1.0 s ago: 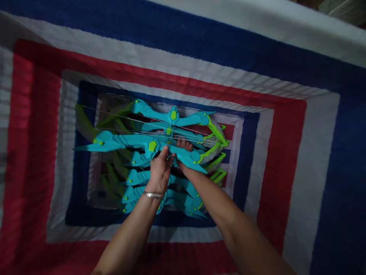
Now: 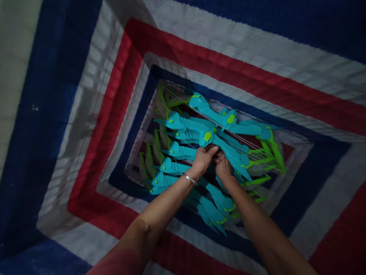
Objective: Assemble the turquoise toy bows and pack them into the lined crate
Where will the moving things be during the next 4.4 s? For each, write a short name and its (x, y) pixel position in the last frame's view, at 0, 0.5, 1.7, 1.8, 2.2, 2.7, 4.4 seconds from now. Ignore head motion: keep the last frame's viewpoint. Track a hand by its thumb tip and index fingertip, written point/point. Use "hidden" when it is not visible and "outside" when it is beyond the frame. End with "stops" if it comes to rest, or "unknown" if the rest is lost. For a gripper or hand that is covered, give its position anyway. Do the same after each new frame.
turquoise toy bow with green tips: (208, 137) (208, 137) (234, 136) (250, 136) (249, 137) (236, 148) (222, 151)
left hand: (221, 146)/(219, 149) (208, 154)/(203, 147) (205, 150)/(206, 138) (200, 144)/(205, 136) (200, 138)/(206, 136) (199, 141)/(202, 138) (201, 146)/(202, 141)
right hand: (216, 155)/(213, 151) (220, 154)/(217, 147) (233, 146)/(232, 131) (247, 147)/(242, 131) (253, 144)/(254, 129) (241, 156)/(241, 144) (227, 155)/(230, 146)

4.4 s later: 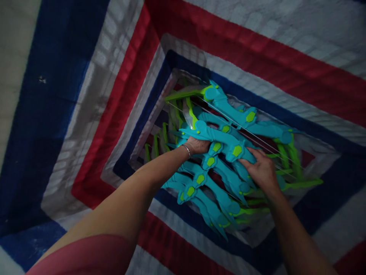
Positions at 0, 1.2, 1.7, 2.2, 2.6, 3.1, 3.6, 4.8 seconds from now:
turquoise toy bow with green tips: (237, 151) (231, 138) stops
turquoise toy bow with green tips: (250, 117) (250, 117) (254, 116) (260, 117) (268, 113) (262, 114) (256, 112) (246, 116)
left hand: (210, 144)/(211, 139) (207, 140)/(218, 126) (207, 140)/(217, 125) (207, 141)/(215, 126) (207, 141)/(216, 123) (206, 141)/(214, 120) (210, 140)/(215, 118) (212, 139)/(219, 121)
right hand: (239, 156)/(242, 147) (287, 159)/(292, 159) (300, 161)/(314, 161) (314, 164)/(321, 174) (347, 169)/(356, 168) (320, 152)/(328, 157) (311, 154)/(322, 154) (242, 127)/(246, 118)

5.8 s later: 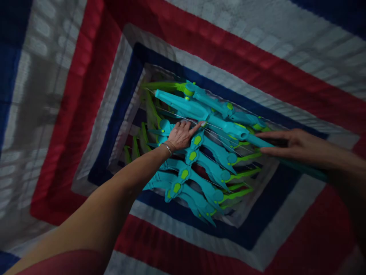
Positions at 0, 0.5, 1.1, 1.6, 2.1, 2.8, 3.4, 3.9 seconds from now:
turquoise toy bow with green tips: (219, 142) (241, 167) (211, 210) (226, 224) (218, 177) (202, 121) (199, 125) (202, 131)
turquoise toy bow with green tips: (229, 108) (229, 108) (229, 108) (241, 111) (240, 109) (243, 111) (237, 114) (231, 112)

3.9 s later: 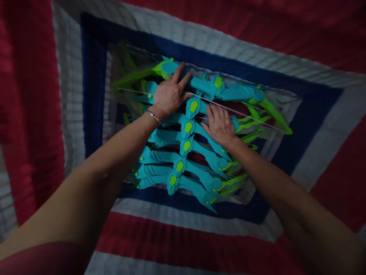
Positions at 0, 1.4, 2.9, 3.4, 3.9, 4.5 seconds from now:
turquoise toy bow with green tips: (218, 83) (210, 87) (181, 124) hidden hidden hidden
left hand: (195, 94)/(191, 74) (186, 127)/(183, 114) (187, 230)/(192, 201) unknown
right hand: (201, 123)/(204, 106) (201, 91)/(204, 80) unknown

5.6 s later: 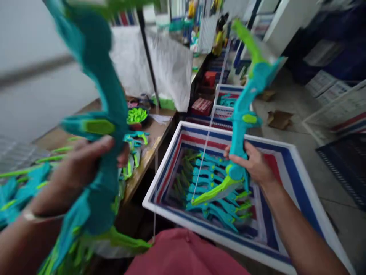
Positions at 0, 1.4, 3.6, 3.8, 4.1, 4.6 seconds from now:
turquoise toy bow with green tips: hidden (217, 190) hidden hidden (207, 210) (208, 215)
turquoise toy bow with green tips: (248, 119) outside (215, 187) (219, 185) (216, 184) (213, 190)
right hand: (226, 152)/(226, 145) outside (221, 194)/(223, 192) (225, 193)/(227, 191) (222, 192)/(224, 189) (219, 197)/(220, 195)

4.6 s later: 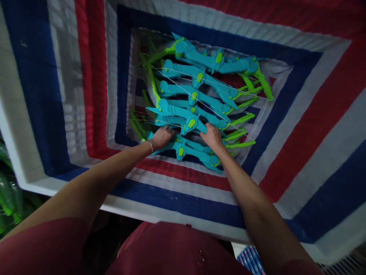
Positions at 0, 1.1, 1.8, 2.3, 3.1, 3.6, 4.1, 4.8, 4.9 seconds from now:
turquoise toy bow with green tips: (181, 152) (180, 152) (184, 147) (179, 147) (171, 144) stops
turquoise toy bow with green tips: (192, 123) (202, 118) (207, 117) (211, 114) (214, 111) (224, 111) (200, 118) (187, 123) (187, 126)
turquoise toy bow with green tips: (186, 126) (186, 126) (186, 126) (186, 126) (201, 129) (212, 122) (187, 127) stops
left hand: (171, 135)/(174, 134) (169, 147)/(175, 140) (172, 144)/(177, 139) (167, 146)/(177, 139) (183, 118)/(188, 113) (169, 136)/(172, 133) (173, 142)/(179, 137) (175, 143)/(176, 133) (174, 141)/(176, 131)
right hand: (200, 132)/(204, 128) (211, 127)/(212, 122) (208, 128)/(212, 128) (210, 127)/(215, 128) (212, 137)/(222, 130) (224, 132)/(234, 127) (205, 132)/(211, 125) (196, 133)/(198, 127) (197, 133)/(199, 127)

